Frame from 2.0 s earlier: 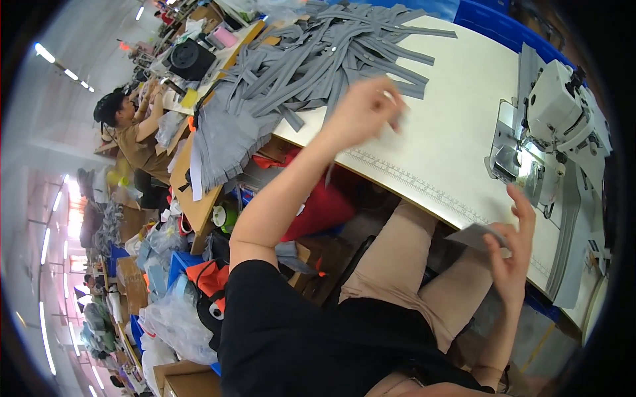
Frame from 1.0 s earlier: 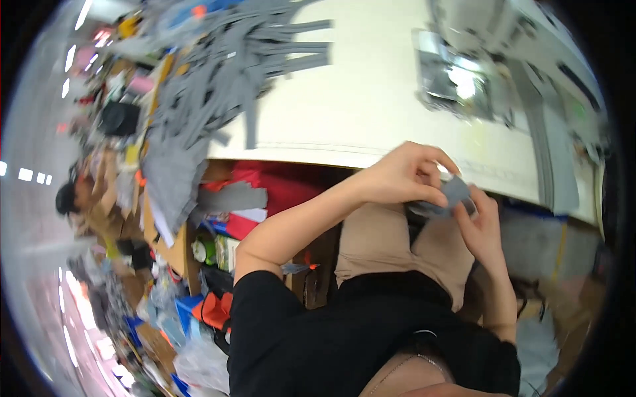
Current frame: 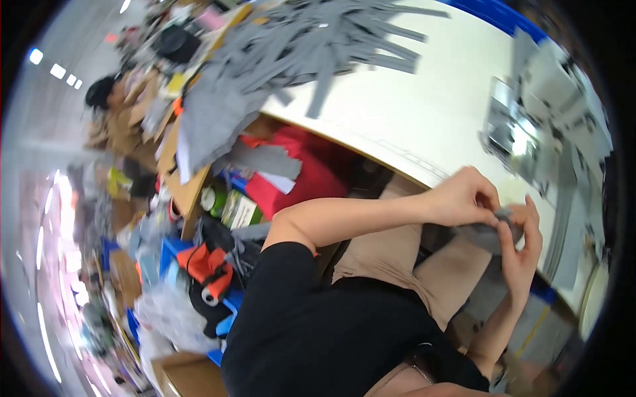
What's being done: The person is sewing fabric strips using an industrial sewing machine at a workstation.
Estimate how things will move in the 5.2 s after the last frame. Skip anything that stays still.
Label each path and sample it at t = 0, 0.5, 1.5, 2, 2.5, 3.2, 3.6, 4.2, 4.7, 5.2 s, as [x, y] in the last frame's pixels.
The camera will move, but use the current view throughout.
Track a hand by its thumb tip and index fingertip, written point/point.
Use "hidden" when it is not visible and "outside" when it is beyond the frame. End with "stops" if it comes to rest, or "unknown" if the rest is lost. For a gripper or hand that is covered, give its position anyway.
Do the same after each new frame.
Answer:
grey zipper: [487, 224] [479, 208] [482, 211] [481, 213] [481, 208] [486, 211] [487, 212] [489, 217] [490, 220] [491, 223]
wide grey fabric panel: [482, 238] [477, 231] [477, 232] [478, 234] [482, 230] [495, 225] [495, 228] [508, 222] [508, 225] [509, 228]
stack of grey fabric strips: hidden [230, 103] [223, 100] [190, 61] outside [460, 113] [456, 111] [450, 107] [452, 107] [457, 113]
left hand: [492, 222]/[492, 215] [259, 97]/[225, 97] [228, 99]/[207, 97] [160, 33]/[170, 35] outside [452, 137]/[440, 90] [476, 149]/[486, 108] [457, 148]/[476, 120] [474, 116]/[462, 68] [477, 125]/[466, 74]
right hand: [502, 225]/[509, 225] [505, 194]/[511, 199] [506, 201]/[510, 200] [504, 200]/[508, 200] [498, 202]/[508, 204] [497, 205]/[506, 206] [497, 209]/[506, 209] [496, 215]/[506, 215] [496, 218]/[505, 220] [498, 220]/[507, 221]

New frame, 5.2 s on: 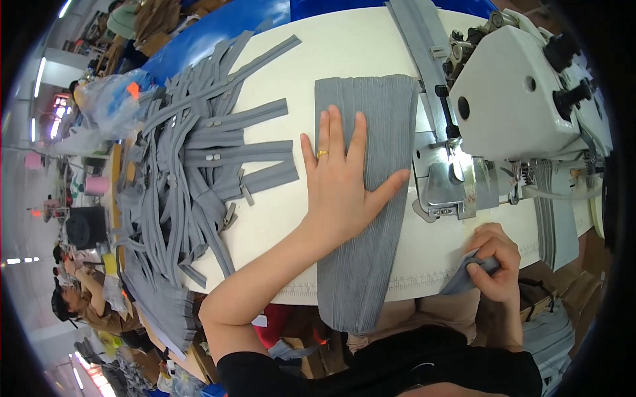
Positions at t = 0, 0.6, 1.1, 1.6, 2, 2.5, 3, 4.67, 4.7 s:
grey zipper: [460, 276] [454, 252] [452, 242] [459, 229] [459, 228] [456, 230] [455, 233] stops
wide grey fabric panel: [483, 268] [462, 268] [458, 259] [460, 252] [461, 252] [458, 252] stops
stack of grey fabric strips: [366, 194] [342, 185] stops
stack of grey strips with white backing: [161, 323] [161, 323] [158, 314] [163, 315] [160, 320] [162, 322] [157, 313] [145, 345] [149, 348]
left hand: [397, 178]/[351, 117] [260, 159]/[223, 145] [159, 315]/[159, 322] [165, 311]/[162, 313] [167, 319]/[159, 315] [176, 325]/[151, 316] [171, 314]/[151, 315] [134, 338]/[127, 319] [134, 339]/[125, 318]
right hand: [467, 268]/[478, 261] [473, 229]/[479, 227] [473, 212]/[478, 210] [477, 200]/[479, 197] stops

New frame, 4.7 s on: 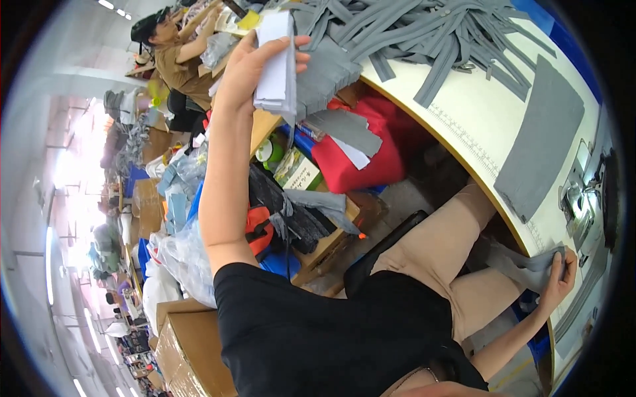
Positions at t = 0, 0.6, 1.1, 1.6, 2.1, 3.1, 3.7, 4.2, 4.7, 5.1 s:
grey zipper: [531, 261] [532, 253] [534, 257] [534, 255] [534, 254] [536, 254] [509, 213] [533, 240] [540, 257] [552, 273]
wide grey fabric panel: [517, 273] [519, 269] [525, 276] [532, 275] [533, 275] [535, 273] [508, 234] [533, 258] [540, 275] [550, 292]
stack of grey strips with white backing: [276, 65] [428, 79] [501, 93] [547, 110] [544, 118] [511, 105] [511, 116] [530, 123] stops
narrow grey fabric strip: hidden hidden hidden hidden hidden hidden [485, 107] [547, 140] [543, 170] [543, 170]
left hand: [282, 40]/[282, 27] [466, 76]/[461, 23] unknown
right hand: [559, 255]/[561, 252] [551, 250]/[554, 255] [548, 257]/[554, 262] [548, 256]/[553, 261] [548, 256]/[553, 261] [547, 256]/[551, 260] [525, 197]/[533, 197] [547, 238]/[551, 242] [555, 253]/[556, 254] [566, 276]/[567, 275]

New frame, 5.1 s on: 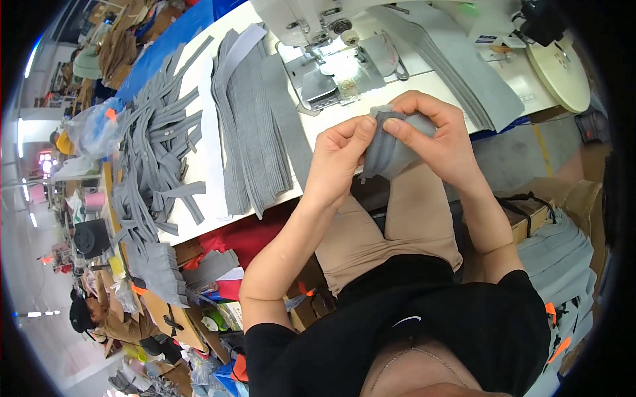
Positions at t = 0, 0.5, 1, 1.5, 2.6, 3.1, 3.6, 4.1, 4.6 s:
grey zipper: [378, 149] [408, 219] [391, 179] [386, 175] [368, 141] [362, 132] [368, 133] [341, 92] [341, 92]
wide grey fabric panel: [402, 154] [392, 143] [414, 185] [405, 173] [390, 133] [389, 126] [388, 125] [363, 90] [363, 90]
narrow grey fabric strip: [288, 119] [288, 119] [288, 119] [288, 119] [288, 119] [288, 119] [288, 119] [300, 136] [310, 127]
left hand: [372, 125]/[382, 122] [369, 124]/[371, 111] [374, 134]/[378, 120] [380, 134]/[376, 112] [366, 144]/[363, 117] [365, 135]/[362, 113] [353, 134]/[350, 109] [284, 91]/[264, 80] [283, 84]/[284, 85]
right hand: [389, 125]/[393, 119] [415, 198]/[422, 187] [395, 127]/[408, 125] [387, 124]/[404, 125] [352, 89]/[363, 84] [337, 64]/[344, 62] [331, 55]/[342, 57] [317, 141]/[331, 104] [329, 166]/[330, 131]

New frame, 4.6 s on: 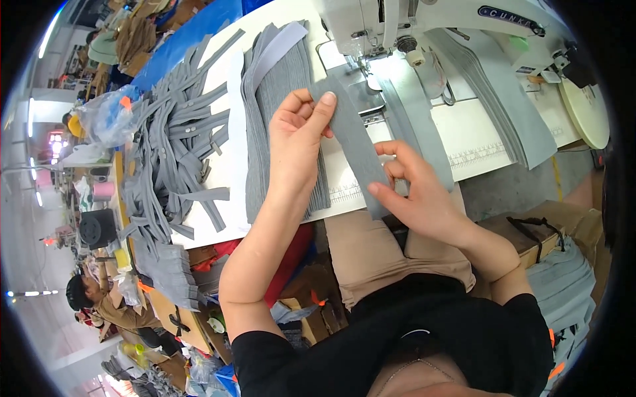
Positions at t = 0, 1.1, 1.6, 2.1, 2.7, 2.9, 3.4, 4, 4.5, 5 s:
grey zipper: [399, 124] [399, 124] [416, 158] [429, 188] hidden hidden hidden [416, 169] stops
wide grey fabric panel: [424, 126] [424, 126] [416, 89] [418, 88] [410, 77] [410, 79] [411, 79] [432, 174] [401, 72] [398, 74]
narrow grey fabric strip: [355, 144] [376, 148] [394, 150] [394, 151] [392, 145] [399, 154] [396, 156] [388, 156] stops
left hand: [333, 95]/[332, 95] [356, 99]/[357, 94] [368, 113]/[365, 101] [370, 118]/[369, 98] [367, 116]/[373, 104] [370, 121]/[375, 109] [370, 121]/[373, 108] [364, 112]/[366, 97] [360, 83]/[352, 77] [357, 82]/[347, 77]
right hand: [371, 187]/[373, 150] [389, 146]/[390, 139] [395, 119]/[396, 115] [390, 122]/[391, 116] [388, 108]/[397, 100] [391, 116]/[399, 109] [391, 110]/[398, 111] [387, 102]/[397, 97] [385, 106]/[400, 107] [383, 102]/[402, 104]

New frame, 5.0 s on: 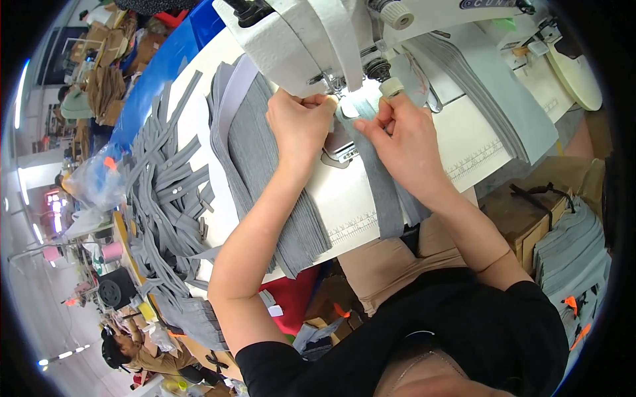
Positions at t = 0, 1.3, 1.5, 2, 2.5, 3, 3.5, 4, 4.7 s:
grey zipper: [410, 206] [394, 172] [398, 185] [401, 179] [414, 208] [420, 225] [421, 226] [410, 219] [405, 207]
wide grey fabric panel: [371, 97] [416, 155] [419, 165] [422, 163] [432, 194] [437, 214] [441, 221] [434, 208] [429, 198]
narrow grey fabric strip: [378, 179] [353, 184] [359, 200] [379, 183] [392, 202] [397, 213] [399, 216] [367, 215] [367, 215]
left hand: [329, 105]/[317, 100] [347, 208]/[362, 211] [352, 232]/[373, 233] [395, 230]/[389, 210] [413, 237]/[419, 235] [422, 260]/[429, 253] [424, 264]/[428, 251] [398, 239]/[396, 228] [402, 223]/[402, 225]
right hand: [361, 125]/[382, 123] [411, 225]/[422, 217] [415, 239]/[425, 231] [415, 233]/[421, 225] [435, 261]/[436, 256] [439, 279]/[448, 274] [444, 286]/[440, 283] [441, 284]/[435, 284] [437, 284]/[432, 282]

